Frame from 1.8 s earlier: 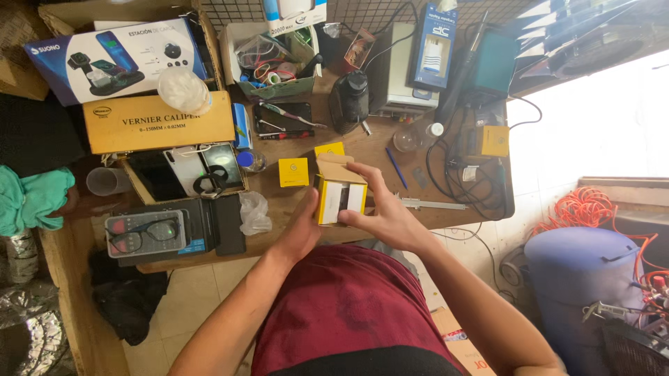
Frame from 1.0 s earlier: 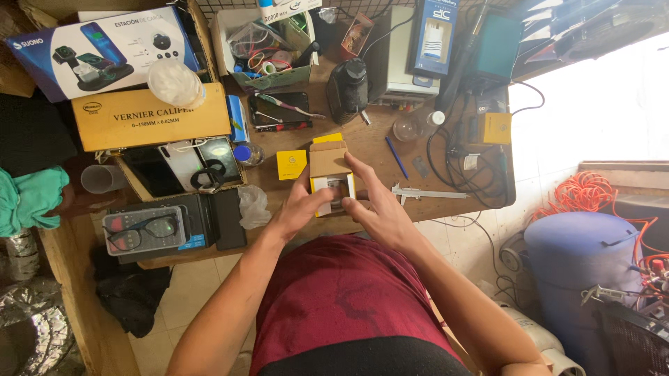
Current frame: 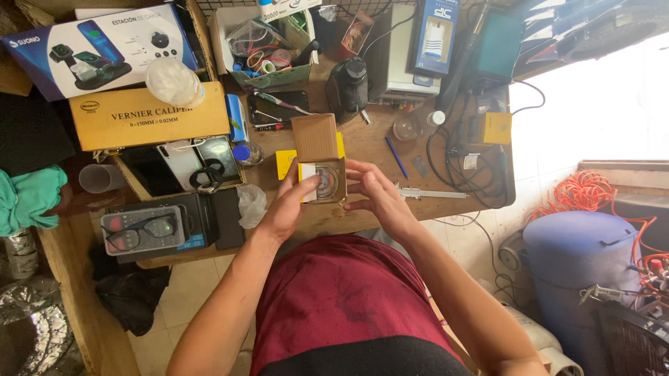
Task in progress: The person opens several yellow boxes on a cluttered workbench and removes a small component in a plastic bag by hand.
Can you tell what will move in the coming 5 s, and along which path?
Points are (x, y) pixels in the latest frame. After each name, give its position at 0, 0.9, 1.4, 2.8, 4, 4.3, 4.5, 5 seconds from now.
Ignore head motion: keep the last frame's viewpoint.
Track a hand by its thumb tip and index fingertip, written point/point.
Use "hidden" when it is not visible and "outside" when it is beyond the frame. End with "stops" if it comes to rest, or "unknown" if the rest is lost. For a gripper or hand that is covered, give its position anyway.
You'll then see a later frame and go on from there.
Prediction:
yellow cardboard box: (322, 180) (331, 181) (337, 179) (346, 150) (340, 146) stops
yellow cardboard box: (495, 127) (495, 127) (495, 127) (544, 127) (508, 178) (451, 197) (399, 208) (309, 222)
left hand: (325, 174)/(304, 150) (322, 166)/(333, 156) (349, 195)/(331, 158) (354, 170)/(350, 133) (465, 188)/(430, 154) (419, 197)/(394, 171) (391, 205)/(364, 175) (330, 202)/(312, 174)
right hand: (366, 173)/(345, 161) (355, 181)/(343, 160) (358, 178)/(353, 159) (504, 153)/(527, 128) (465, 202)/(455, 171) (428, 212)/(414, 180) (394, 222)/(377, 187) (340, 223)/(312, 199)

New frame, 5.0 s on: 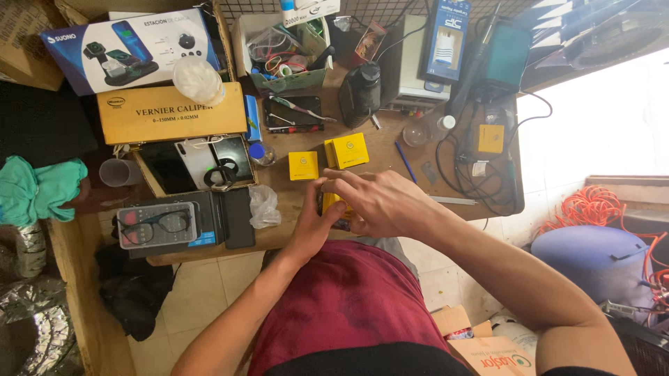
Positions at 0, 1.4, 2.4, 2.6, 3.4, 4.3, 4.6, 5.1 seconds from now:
yellow cardboard box: (334, 204) (330, 183) (337, 176) (333, 173) (345, 177) (349, 175) (354, 179) (375, 184)
left hand: (347, 195)/(328, 171) (337, 188)/(325, 163) (289, 165)/(317, 145) (318, 177)/(318, 152) (342, 196)/(338, 166) (342, 181)/(338, 151) (350, 182)/(346, 147) (390, 191)/(371, 152)
right hand: (358, 215)/(331, 191) (329, 203)/(346, 147) (367, 184)/(366, 147) (373, 177)/(358, 152) (361, 179)/(359, 159) (356, 192)/(366, 163) (367, 183)/(369, 168) (383, 193)/(388, 169)

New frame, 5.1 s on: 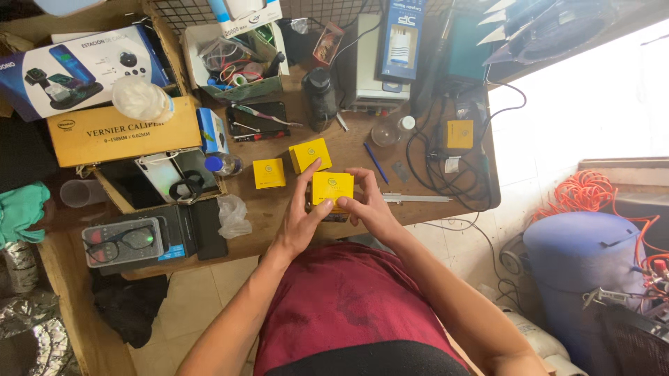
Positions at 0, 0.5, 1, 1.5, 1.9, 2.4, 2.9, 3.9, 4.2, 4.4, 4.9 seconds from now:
yellow cardboard box: (332, 190) (342, 175) (318, 155) stops
yellow cardboard box: (459, 134) (459, 134) (459, 134) (466, 140) (433, 189) (370, 195) (308, 208) (275, 224) (273, 212) (280, 212) (287, 219)
left hand: (334, 201)/(321, 160) (354, 200)/(332, 156) (340, 177)/(306, 135) (402, 208)/(388, 183) (421, 186)/(412, 166) (374, 203)/(351, 174) (310, 220)/(293, 190) (276, 250)/(263, 201) (274, 224)/(270, 188) (284, 212)/(282, 188) (264, 206)/(282, 187)
right hand: (336, 200)/(346, 174) (376, 190)/(374, 170) (473, 165)/(482, 139) (474, 159)/(474, 123) (454, 213)/(433, 168) (387, 215)/(379, 185) (318, 231)/(311, 196) (277, 207)/(283, 174) (270, 240)/(291, 177) (274, 240)/(294, 180) (296, 232)/(302, 184)

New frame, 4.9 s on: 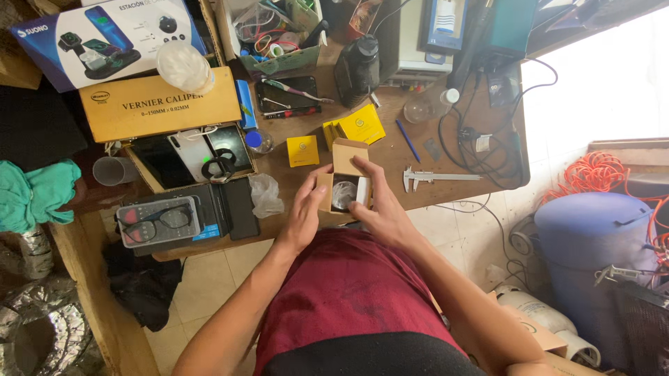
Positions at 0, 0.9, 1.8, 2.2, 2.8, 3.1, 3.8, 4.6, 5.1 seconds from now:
yellow cardboard box: (362, 125) (362, 125) (362, 125) (362, 125) (367, 145) (379, 169) (385, 178) (386, 201) (394, 197)
yellow cardboard box: (344, 193) (349, 201) (385, 180) (397, 144) (411, 140) stops
left hand: (323, 180)/(334, 161) (341, 193)/(339, 174) (385, 193)/(365, 158) (373, 161)/(347, 117) (373, 170)/(357, 120) (386, 201)/(382, 139) (386, 190)/(404, 145) (358, 140)/(362, 146) (367, 200)/(389, 169)
right hand: (354, 207)/(356, 158) (361, 203)/(358, 178) (385, 185)/(391, 163) (388, 145)/(409, 131) (407, 147)/(415, 130) (413, 161)/(379, 146) (395, 174)/(398, 157) (422, 185)/(379, 195) (440, 180)/(373, 172)

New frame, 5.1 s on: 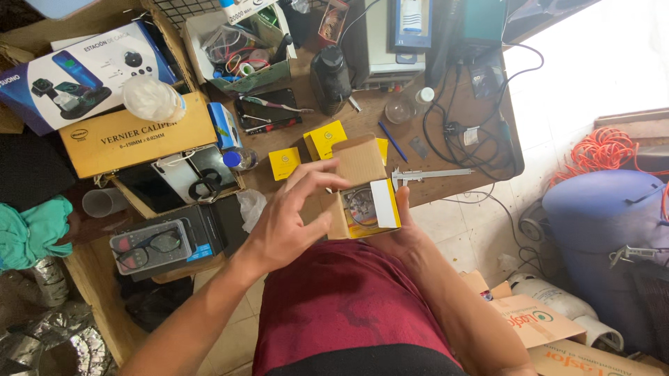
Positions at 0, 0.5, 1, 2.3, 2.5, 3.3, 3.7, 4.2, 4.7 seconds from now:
yellow cardboard box: (367, 208) (360, 207) (354, 224) (358, 231) (351, 220) (353, 221) (347, 212) (354, 206) (371, 211)
left hand: (328, 218)/(348, 185) (336, 229)/(360, 203) (351, 251)/(374, 187) (349, 226)/(380, 173) (349, 234)/(358, 167) (350, 223)/(353, 181) (352, 219)/(348, 171) (361, 231)/(366, 204) (380, 236)/(388, 213)
right hand: (411, 186)/(345, 183) (394, 187)/(336, 187) (379, 202)/(337, 213) (359, 229)/(362, 163) (381, 213)/(335, 206) (377, 197)/(341, 198) (377, 187)/(342, 189) (379, 183)/(343, 190) (393, 191)/(355, 205)

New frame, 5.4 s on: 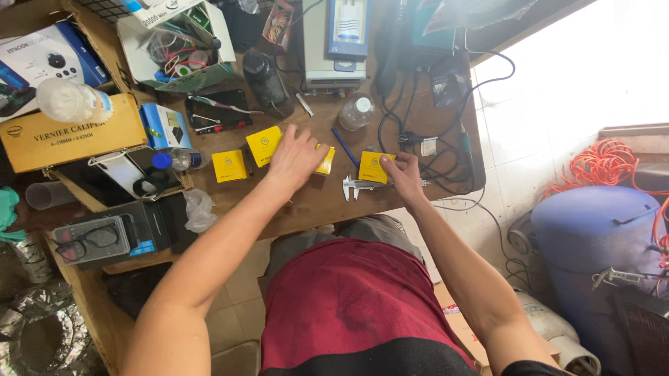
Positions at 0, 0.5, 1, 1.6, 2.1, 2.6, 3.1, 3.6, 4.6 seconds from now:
yellow cardboard box: (266, 145) (266, 145) (266, 145) (266, 145) (266, 145) (266, 145) (234, 172) (225, 190) (220, 211)
yellow cardboard box: (323, 160) (323, 159) (322, 159) (324, 158) (327, 156) (293, 157) (293, 157) (293, 157) hidden
left hand: (313, 164)/(324, 149) (315, 153)/(324, 144) (310, 128)/(313, 122) (317, 175)/(323, 154) (329, 177)/(328, 165) (314, 209)/(314, 199) (199, 169)/(238, 180) (203, 177)/(234, 181) (186, 197)/(226, 182)
right hand: (378, 157)/(395, 157) (381, 154)/(394, 157) (357, 171)/(359, 159) (357, 184)/(360, 183) (343, 182)/(344, 181) (280, 161)/(269, 130) (209, 195)/(212, 159) (200, 209)/(182, 182) (197, 218)/(168, 134)

